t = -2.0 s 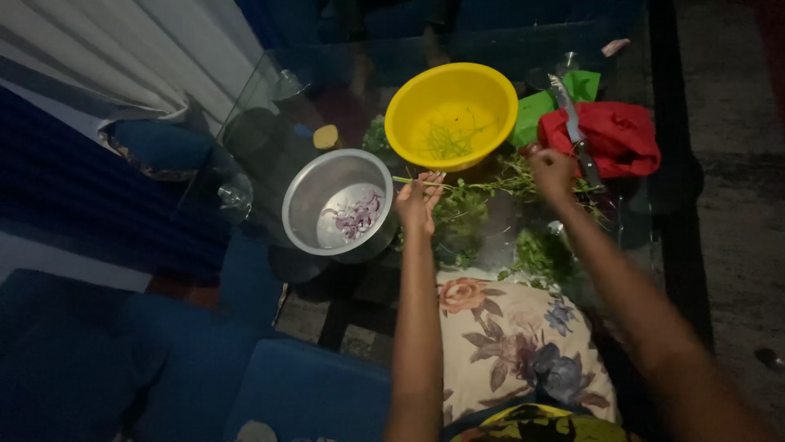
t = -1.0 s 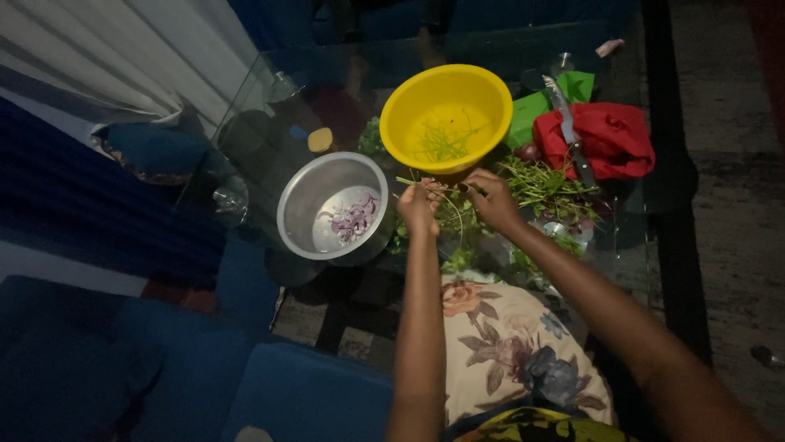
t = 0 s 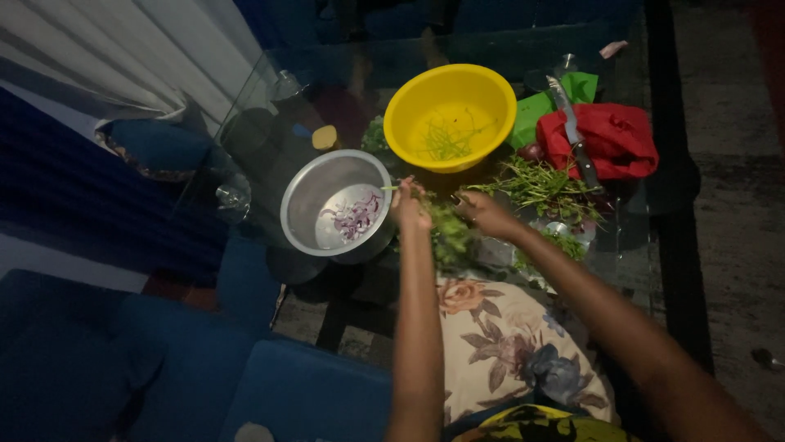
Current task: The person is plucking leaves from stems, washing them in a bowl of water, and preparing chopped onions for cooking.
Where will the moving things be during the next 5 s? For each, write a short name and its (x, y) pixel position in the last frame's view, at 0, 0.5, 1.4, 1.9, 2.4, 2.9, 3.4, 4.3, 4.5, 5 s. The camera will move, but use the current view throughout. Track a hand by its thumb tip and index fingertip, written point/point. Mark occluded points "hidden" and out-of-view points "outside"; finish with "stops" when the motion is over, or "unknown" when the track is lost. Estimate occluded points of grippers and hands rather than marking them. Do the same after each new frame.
thin green herb sprig: hidden hidden hidden hidden hidden (455, 198) (472, 202) (539, 209) (549, 201) (522, 184)
left hand: (401, 179)/(409, 179) (397, 181)/(407, 177) (405, 180)/(414, 171) (382, 177)/(389, 171) (389, 172)/(395, 164) (433, 182)/(446, 176) (447, 185)/(459, 182) (514, 169)/(515, 181) (526, 170)/(539, 174) (502, 162)/(508, 173)
right hand: (455, 204)/(459, 211) (445, 210)/(441, 213) (445, 205)/(442, 202) (455, 203)/(461, 215) (470, 148)/(465, 155) (531, 255)/(530, 245) (522, 224)/(516, 212) (557, 214)/(554, 223) (561, 199)/(551, 218) (553, 211)/(548, 215)

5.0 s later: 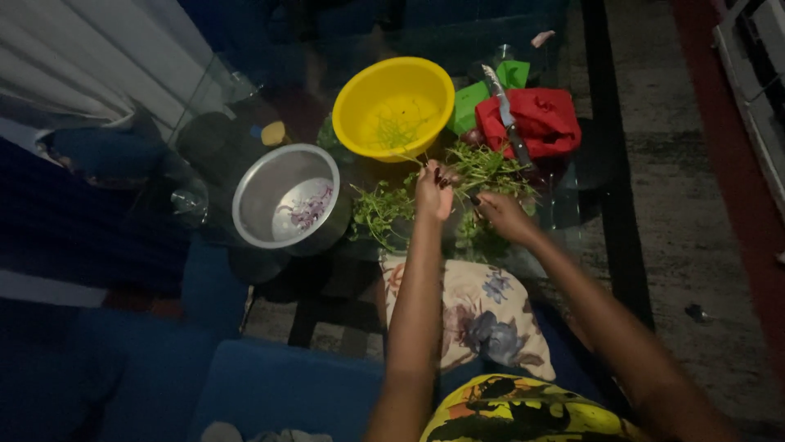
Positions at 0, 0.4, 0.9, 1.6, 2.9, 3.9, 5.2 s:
thin green herb sprig: (449, 180) (401, 176) (425, 188) (381, 184) (374, 191) (411, 189) hidden
left hand: (428, 161)/(434, 171) (386, 166)/(396, 171) (407, 172)/(409, 179) (372, 173)/(375, 178) (362, 183)/(365, 187) (398, 179)/(423, 173) (363, 208)/(371, 201)
right hand: (479, 204)/(476, 208) (496, 208)/(492, 220) (452, 216)/(449, 220) (491, 217)/(488, 228) (498, 228)/(494, 222) (426, 201)/(427, 176) (393, 242)/(391, 226)

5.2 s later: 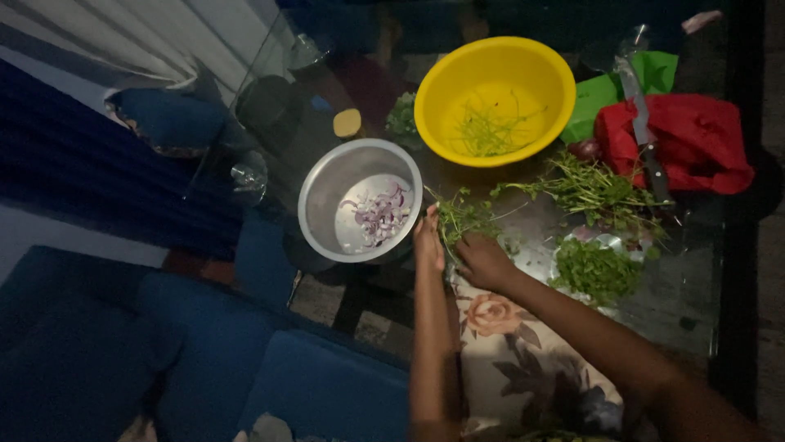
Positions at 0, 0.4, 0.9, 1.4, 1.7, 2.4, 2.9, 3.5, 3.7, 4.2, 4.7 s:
bunch of leafy herb stems: (464, 219) (460, 210) (460, 210) (473, 200) (465, 204) (481, 218) (481, 216) (467, 223) (477, 217) (469, 223) (477, 217)
left hand: (425, 214)/(433, 205) (424, 220)/(429, 214) (427, 224)/(428, 219) (427, 230)/(429, 221) (456, 218)/(478, 218) (452, 208)/(461, 198) (459, 207)/(466, 205) (433, 204)/(438, 201) (458, 205)/(465, 203) (440, 197)/(449, 196) (442, 200)/(446, 204)
right hand: (460, 268)/(460, 250) (497, 204)/(493, 197) (496, 208)/(489, 188) (465, 223)/(464, 216) (485, 193)/(482, 185) (496, 225)/(487, 212) (488, 236)/(494, 223) (501, 232)/(490, 215) (484, 229)/(478, 232) (496, 223)/(485, 234) (491, 248)/(498, 258)

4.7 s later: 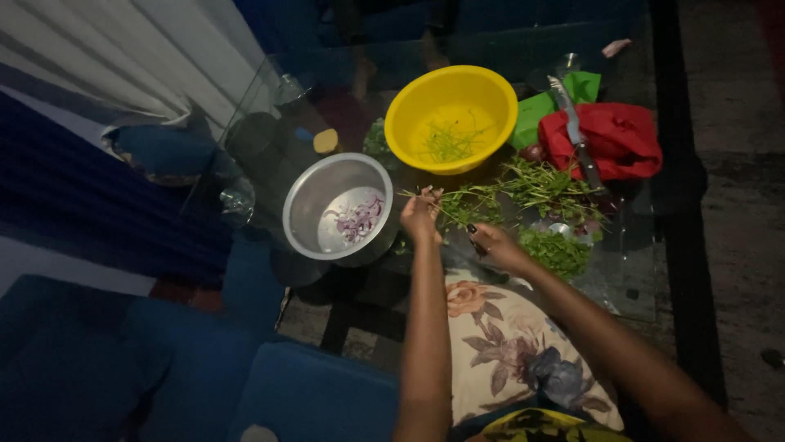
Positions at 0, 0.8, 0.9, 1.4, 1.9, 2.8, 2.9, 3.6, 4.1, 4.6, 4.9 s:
bunch of leafy herb stems: (456, 206) (461, 207) (462, 208) (465, 206) (457, 195) (453, 184) (452, 184) (431, 197) (429, 201) (432, 196) (439, 198)
left hand: (425, 194)/(428, 197) (430, 192)/(435, 190) (429, 193)/(434, 191) (430, 195)/(432, 196) (442, 183)/(440, 170) (464, 211)/(472, 199) (456, 213)/(466, 201) (431, 223)/(435, 209) (448, 229)/(446, 226) (416, 197)/(415, 190) (418, 202)/(414, 189)
right hand: (471, 233)/(478, 242) (537, 239)/(535, 229) (544, 238)/(542, 230) (523, 242)/(527, 225) (464, 162)/(464, 160) (510, 225)/(510, 219) (506, 222)/(507, 218) (487, 222)/(486, 218) (520, 183)/(522, 176) (465, 243)/(469, 236) (498, 216)/(501, 209)

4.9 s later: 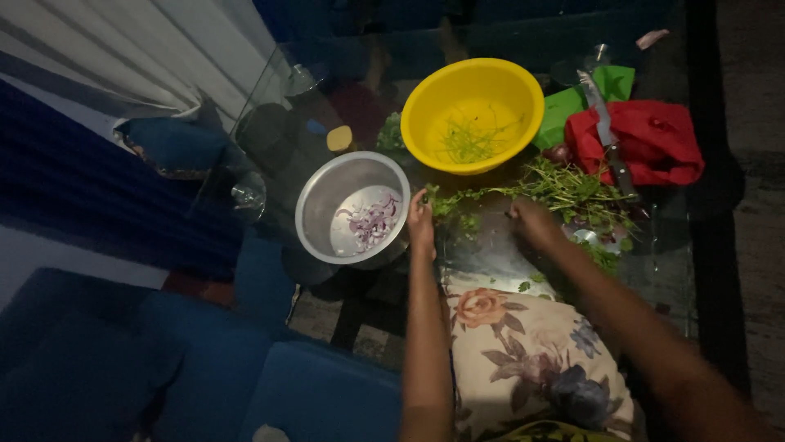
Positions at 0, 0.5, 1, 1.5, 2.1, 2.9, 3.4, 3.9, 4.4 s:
bunch of leafy herb stems: (451, 206) (444, 209) (448, 208) (435, 207) stops
left hand: (430, 204)/(426, 190) (480, 210)/(475, 189) (437, 212)/(434, 200) (433, 228)/(434, 220) (464, 199)/(473, 197) (475, 200)/(477, 203) (457, 192)/(460, 199) (431, 191)/(440, 192) (478, 205)/(479, 201)
right hand: (512, 220)/(516, 212) (521, 198)/(518, 191) (557, 186)/(557, 182) (485, 246)/(480, 237) (511, 229)/(510, 219) (492, 210)/(487, 217) (495, 221)/(484, 223) (514, 226)/(511, 219) (513, 205)/(505, 198)

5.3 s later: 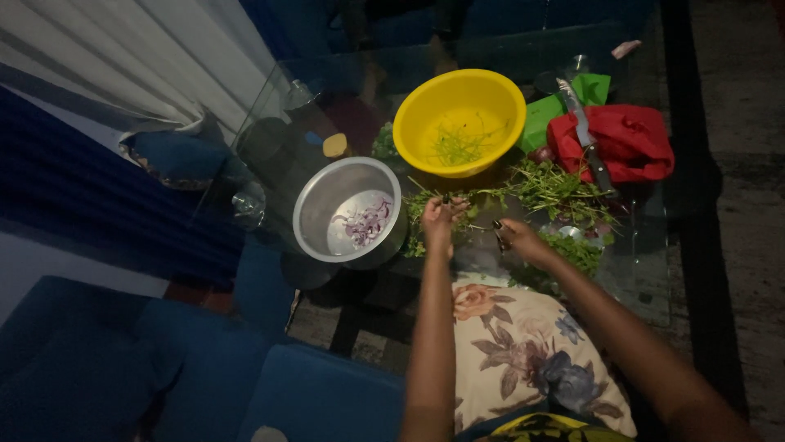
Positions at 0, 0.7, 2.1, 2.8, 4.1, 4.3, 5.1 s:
thin green herb sprig: (456, 216) (453, 205) (469, 220) (484, 197) (454, 228) (455, 228) (469, 202)
left hand: (447, 200)/(447, 199) (451, 201)/(451, 201) (442, 224)/(439, 216) (458, 194)/(472, 193) (420, 193)/(426, 192) (423, 195)/(425, 190) (462, 207)/(468, 202)
right hand: (496, 228)/(498, 236) (464, 221)/(466, 215) (505, 228)/(504, 213) (491, 192)/(485, 192) (499, 252)/(501, 261) (502, 258)/(505, 267) (510, 214)/(515, 204)

